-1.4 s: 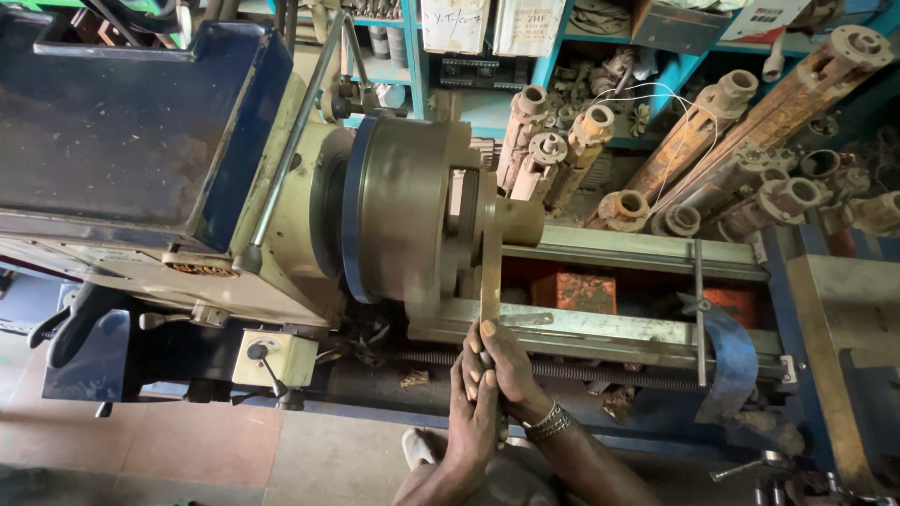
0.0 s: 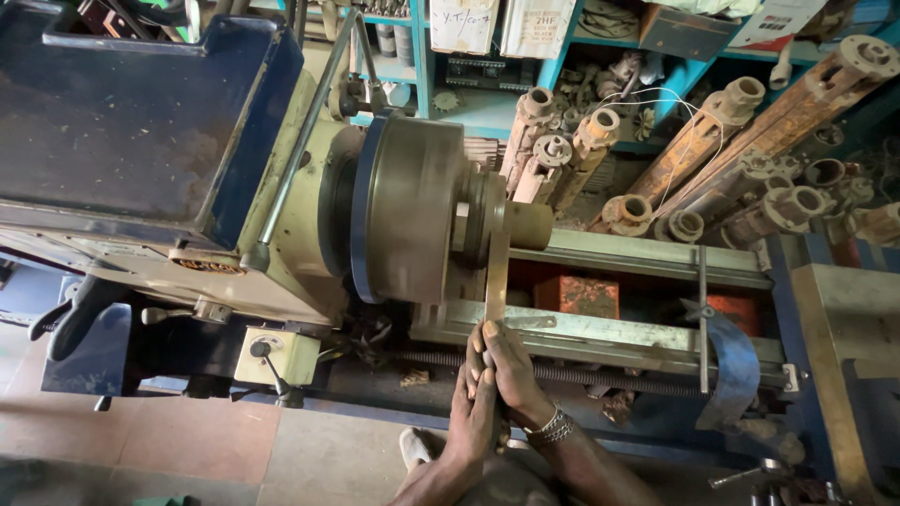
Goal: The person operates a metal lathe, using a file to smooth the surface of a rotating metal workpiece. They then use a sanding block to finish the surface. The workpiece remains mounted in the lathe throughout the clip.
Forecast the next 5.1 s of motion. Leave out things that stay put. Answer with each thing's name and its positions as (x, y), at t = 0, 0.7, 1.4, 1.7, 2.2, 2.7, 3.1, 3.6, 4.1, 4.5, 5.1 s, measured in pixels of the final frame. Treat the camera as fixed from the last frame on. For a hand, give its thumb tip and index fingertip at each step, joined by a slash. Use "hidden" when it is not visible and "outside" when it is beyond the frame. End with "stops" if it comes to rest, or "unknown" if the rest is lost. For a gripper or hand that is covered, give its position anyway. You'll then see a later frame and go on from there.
left hand: (487, 374)/(478, 346) (484, 369)/(481, 340) (486, 374)/(494, 362) (487, 377)/(490, 355) (487, 377)/(485, 353) (484, 379)/(491, 367) (484, 374)/(484, 353) (486, 376)/(479, 347) (486, 373)/(484, 357) stops

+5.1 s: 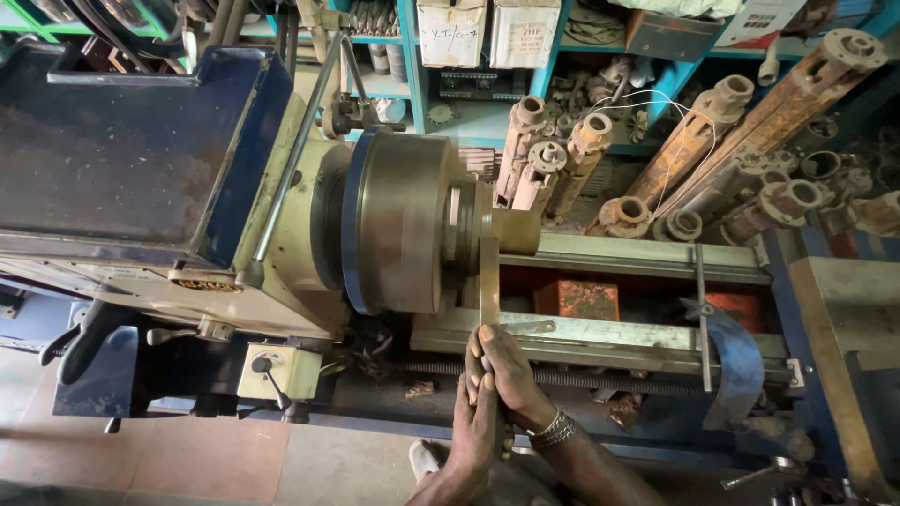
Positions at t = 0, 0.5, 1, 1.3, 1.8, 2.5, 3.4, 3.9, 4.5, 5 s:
flat metal file with dark handle: (489, 299) (491, 301) (487, 301) (489, 299) (487, 301) (488, 300) (487, 297) (546, 318) (569, 350) (614, 310)
left hand: (486, 378)/(487, 362) (485, 381)/(485, 365) (484, 382)/(486, 364) (485, 379)/(485, 360) (484, 378)/(473, 346) (482, 378)/(496, 360) (482, 373)/(483, 351) (547, 434)/(520, 374) (536, 421)/(524, 387) (525, 413)/(514, 384)
right hand: (489, 329)/(478, 357) (488, 331)/(479, 358) (486, 331)/(476, 357) (486, 330)/(478, 358) (483, 331)/(475, 356) (484, 329)/(479, 356) (484, 327)/(476, 351) (532, 343)/(526, 337) (572, 317)/(557, 319) (628, 288)/(616, 285)

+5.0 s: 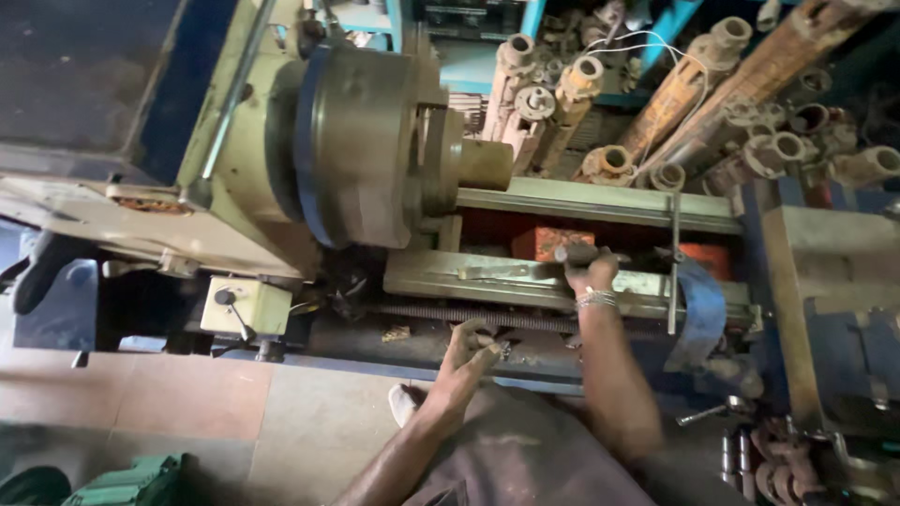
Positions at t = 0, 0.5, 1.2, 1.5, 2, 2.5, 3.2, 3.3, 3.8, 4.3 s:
flat metal file with dark handle: (589, 257) (530, 269) (468, 245) stops
left hand: (495, 351)/(486, 325) (495, 331)/(487, 317) (463, 311)/(488, 319) stops
right hand: (604, 236)/(593, 232) (531, 278)/(505, 286) (461, 274)/(449, 266) (458, 275)/(448, 271) (459, 266)/(448, 267) stops

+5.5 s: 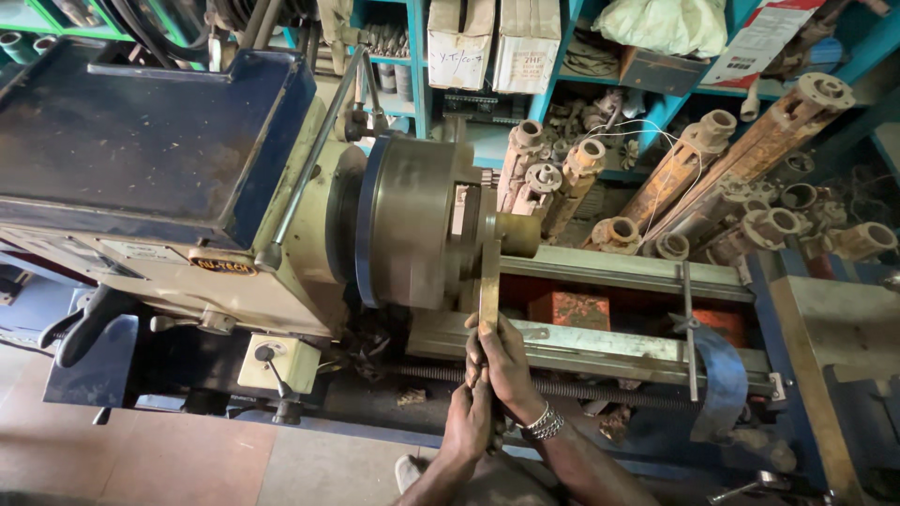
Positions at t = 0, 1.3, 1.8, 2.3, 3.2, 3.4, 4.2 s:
left hand: (481, 377)/(495, 385) (482, 365)/(501, 398) (487, 382)/(510, 395) (491, 378)/(507, 367) (487, 379)/(508, 378) (487, 376)/(507, 370) (484, 372)/(506, 370)
right hand: (483, 325)/(470, 327) (491, 318)/(471, 319) (498, 322)/(496, 328) (489, 318)/(481, 318) stops

